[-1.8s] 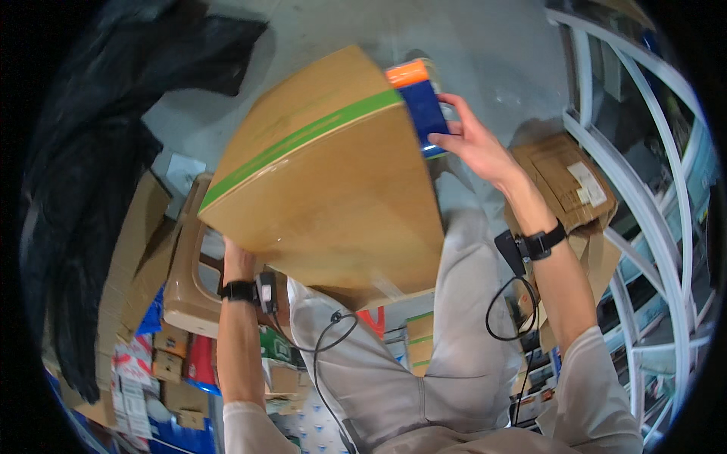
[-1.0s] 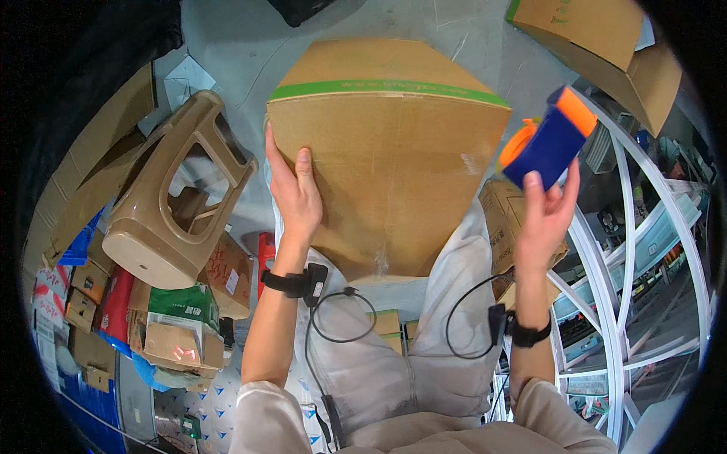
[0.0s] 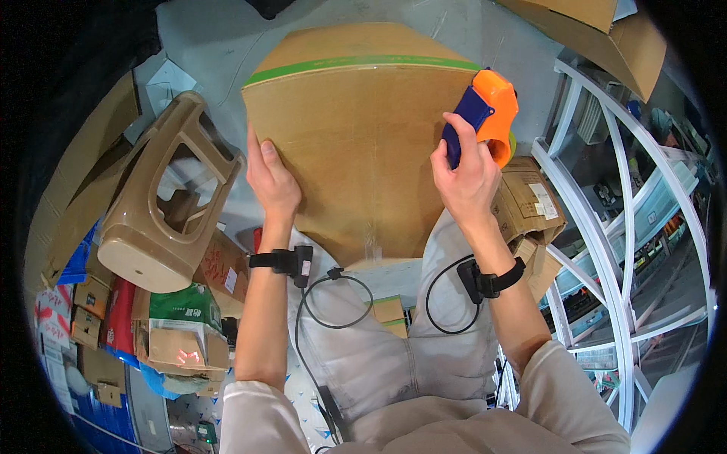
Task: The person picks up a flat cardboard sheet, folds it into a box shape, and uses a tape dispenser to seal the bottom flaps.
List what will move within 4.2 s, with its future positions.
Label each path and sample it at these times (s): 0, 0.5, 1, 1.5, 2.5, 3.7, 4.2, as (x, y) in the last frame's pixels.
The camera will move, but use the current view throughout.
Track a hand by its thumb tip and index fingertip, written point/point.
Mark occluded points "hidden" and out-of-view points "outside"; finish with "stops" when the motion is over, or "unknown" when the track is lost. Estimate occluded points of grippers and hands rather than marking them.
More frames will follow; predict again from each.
large cardboard box with green stripe: (361, 148) (361, 147) (370, 145) (376, 145) (371, 154) (382, 137) (382, 137)
orange and blue tape dispenser: (484, 118) (489, 119) (489, 119) (491, 112) (472, 138) (361, 294) (341, 282)
left hand: (270, 140)/(262, 119) (269, 189)/(247, 161) (298, 133)/(272, 120) (287, 127)/(273, 115) (276, 227)/(264, 214) (328, 275)/(336, 269) (317, 248)/(327, 244)
right hand: (444, 144)/(448, 115) (449, 142)/(456, 113) (449, 140)/(458, 112) (451, 132)/(462, 106) (443, 170)/(449, 140) (389, 325)/(368, 306) (352, 299)/(340, 264)

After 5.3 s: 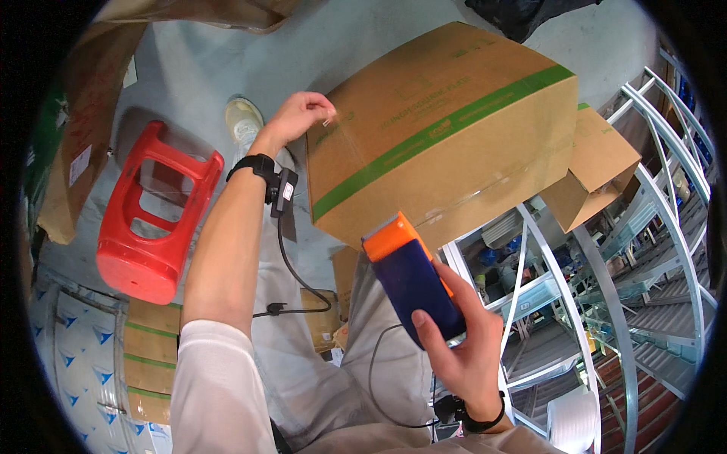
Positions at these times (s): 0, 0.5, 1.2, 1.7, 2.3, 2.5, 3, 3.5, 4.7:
large cardboard box with green stripe: (441, 138) (441, 138) (441, 138) (443, 140) (454, 152) (468, 161) (453, 177) (422, 179) (409, 134)
orange and blue tape dispenser: (413, 281) (417, 292) (418, 290) (420, 287) (412, 254) (409, 240) (429, 250) (459, 280) (408, 191)
left hand: (333, 113)/(334, 117) (347, 118)/(346, 122) (342, 116)/(341, 129) (327, 102)/(340, 108) (393, 157)/(384, 138) (385, 148)/(371, 130) (372, 133)/(346, 119) (359, 118)/(330, 99) (331, 114)/(309, 106)
right hand: (420, 317)/(442, 266) (421, 329)/(444, 275) (425, 325)/(445, 276) (430, 324)/(445, 278) (420, 279)/(422, 249) (408, 268)/(410, 237) (425, 271)/(431, 240) (456, 298)/(462, 272) (392, 187)/(394, 173)

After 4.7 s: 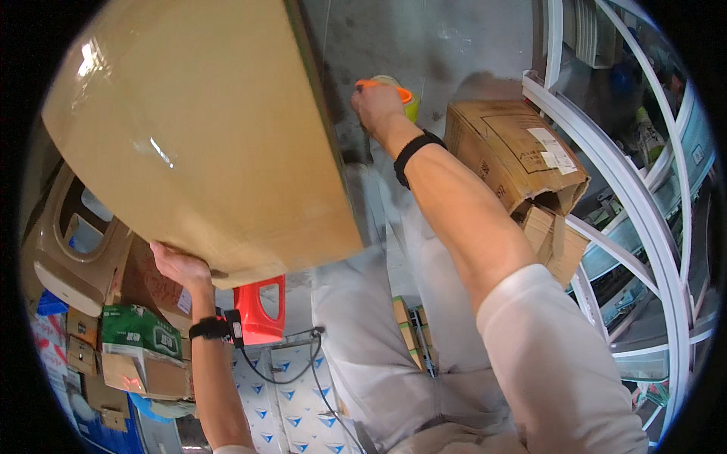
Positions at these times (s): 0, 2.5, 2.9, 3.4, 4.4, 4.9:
large cardboard box with green stripe: (210, 136) (238, 170) (238, 170) (238, 170) (250, 162) (232, 138)
orange and blue tape dispenser: (391, 98) (224, 138) (220, 133) (220, 173) (347, 126) (339, 128)
left hand: (147, 243)/(162, 226) (259, 206)/(216, 184) (245, 204)/(176, 216) (235, 202)/(197, 196) (294, 193)/(232, 177) (193, 228)/(203, 205)
right hand: (362, 117)/(353, 101) (252, 162)/(185, 149) (253, 157)/(184, 144) (246, 197)/(191, 185) (334, 162)/(325, 113) (337, 163)/(336, 111)

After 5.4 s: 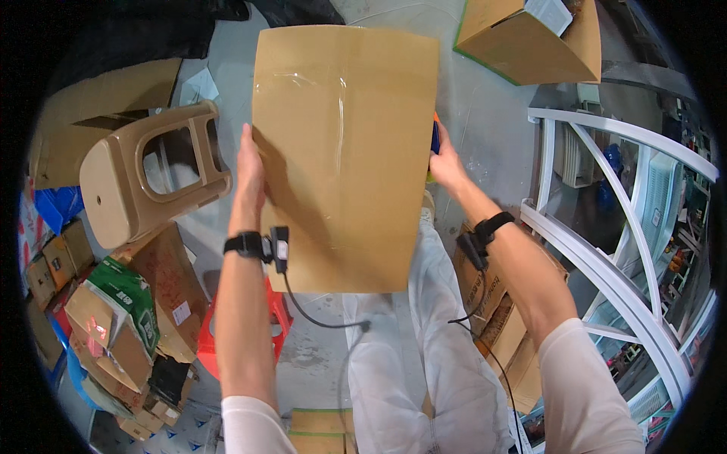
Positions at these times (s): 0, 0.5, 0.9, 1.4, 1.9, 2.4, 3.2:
large cardboard box with green stripe: (343, 159) (370, 77) (366, 146) (355, 256) (294, 250) outside hidden
orange and blue tape dispenser: (435, 138) (457, 157) (483, 180) (529, 229) (616, 222) (645, 93) hidden
left hand: (245, 125)/(267, 131) (166, 326)/(181, 251) (201, 328)/(243, 287) (252, 374)/(268, 343) outside (217, 417)/(205, 371) unknown
right hand: (427, 148)/(442, 119) (478, 213)/(490, 177) (501, 203)/(499, 166) (513, 278)/(509, 248) (611, 242)/(633, 199) (644, 122)/(658, 90) unknown

